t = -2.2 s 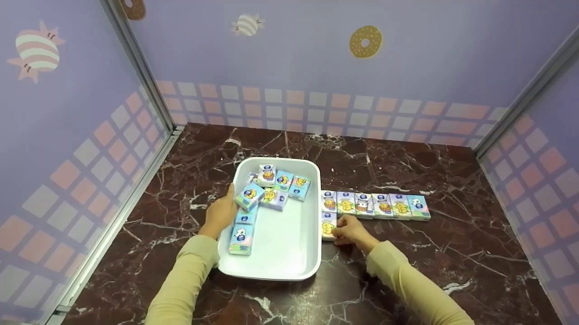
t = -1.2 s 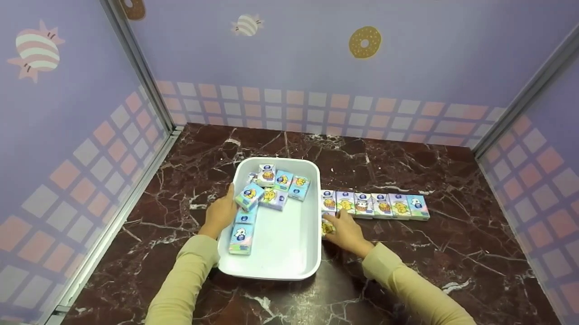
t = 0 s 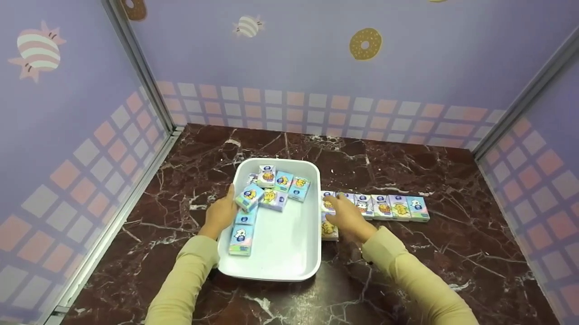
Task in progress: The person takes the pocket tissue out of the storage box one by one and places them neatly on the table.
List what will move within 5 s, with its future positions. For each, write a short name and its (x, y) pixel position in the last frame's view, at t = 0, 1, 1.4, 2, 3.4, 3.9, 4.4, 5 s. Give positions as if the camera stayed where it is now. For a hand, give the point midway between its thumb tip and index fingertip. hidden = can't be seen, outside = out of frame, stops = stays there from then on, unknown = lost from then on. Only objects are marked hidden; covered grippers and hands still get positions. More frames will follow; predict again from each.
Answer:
blue tissue pack with white cartoon: (241, 240) (241, 240) (241, 240) (241, 240) (236, 245) (238, 252) (244, 245) (264, 227)
right hand: (321, 205) (268, 201) (259, 209) (251, 218) (244, 218) (239, 234) (243, 230) (259, 213)

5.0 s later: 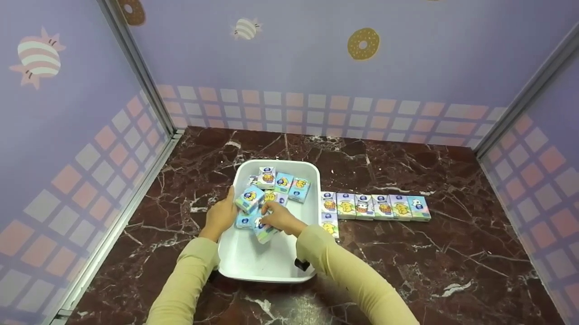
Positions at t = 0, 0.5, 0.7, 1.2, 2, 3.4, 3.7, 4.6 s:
blue tissue pack with white cartoon: (264, 228) (275, 212) (285, 208) (315, 202) (344, 222) (348, 231) stops
right hand: (259, 215) (272, 200) (281, 195) (316, 191) (350, 212) (354, 223) (354, 222) (347, 207)

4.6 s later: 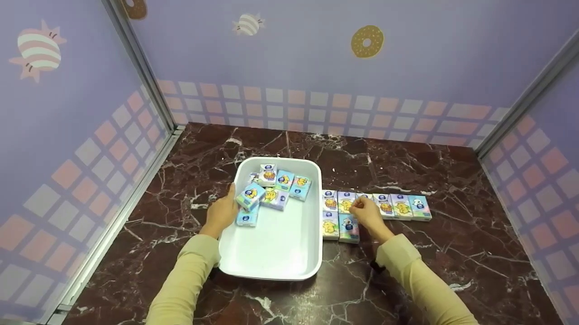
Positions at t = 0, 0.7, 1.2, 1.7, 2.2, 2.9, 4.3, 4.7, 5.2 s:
blue tissue pack with yellow cartoon and round logo: (251, 195) (251, 195) (251, 195) (251, 195) (251, 195) (249, 196) (251, 201) (261, 204) (271, 196)
right hand: (348, 205) (304, 191) (278, 188) (264, 189) (262, 188) (256, 191) (254, 202) (270, 202) (274, 193)

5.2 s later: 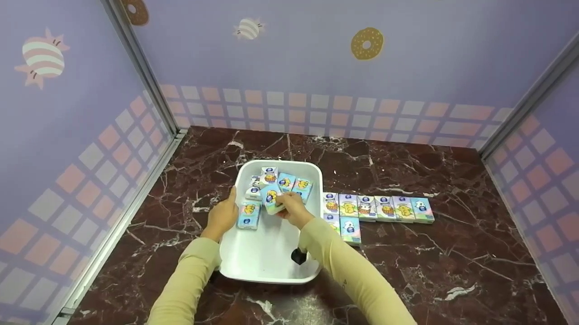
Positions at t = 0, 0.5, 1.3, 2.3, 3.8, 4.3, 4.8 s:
blue tissue pack with yellow cartoon and round logo: (272, 199) (290, 187) (327, 191) (366, 221) (369, 231) stops
right hand: (275, 197) (292, 190) (330, 183) (370, 214) (376, 217) (354, 200) (318, 194)

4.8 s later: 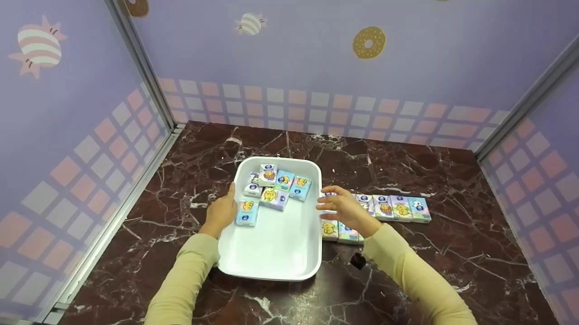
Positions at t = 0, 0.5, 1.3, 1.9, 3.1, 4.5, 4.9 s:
blue tissue pack with yellow chick cartoon: (247, 212) (247, 212) (247, 212) (247, 212) (244, 214) (264, 201) (268, 204)
right hand: (318, 192) (292, 189) (265, 197) (257, 202) (243, 212) (269, 191) (274, 191)

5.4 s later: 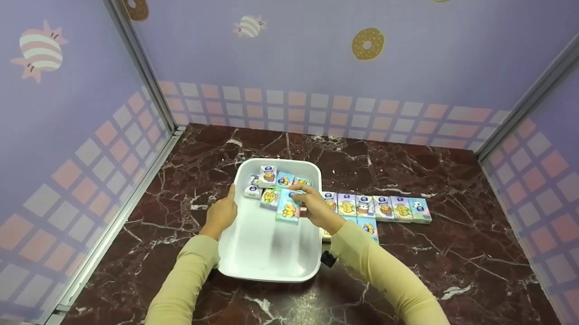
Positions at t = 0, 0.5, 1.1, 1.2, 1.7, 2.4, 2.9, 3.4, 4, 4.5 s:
blue tissue pack with yellow chick cartoon: (289, 206) (327, 206) (361, 216) (367, 217) (385, 227) (389, 234) (390, 235) (388, 233) (390, 228) (390, 228)
right hand: (286, 189) (322, 189) (360, 199) (366, 201) (386, 212) (390, 219) (392, 233) (389, 232) (355, 222) (349, 219)

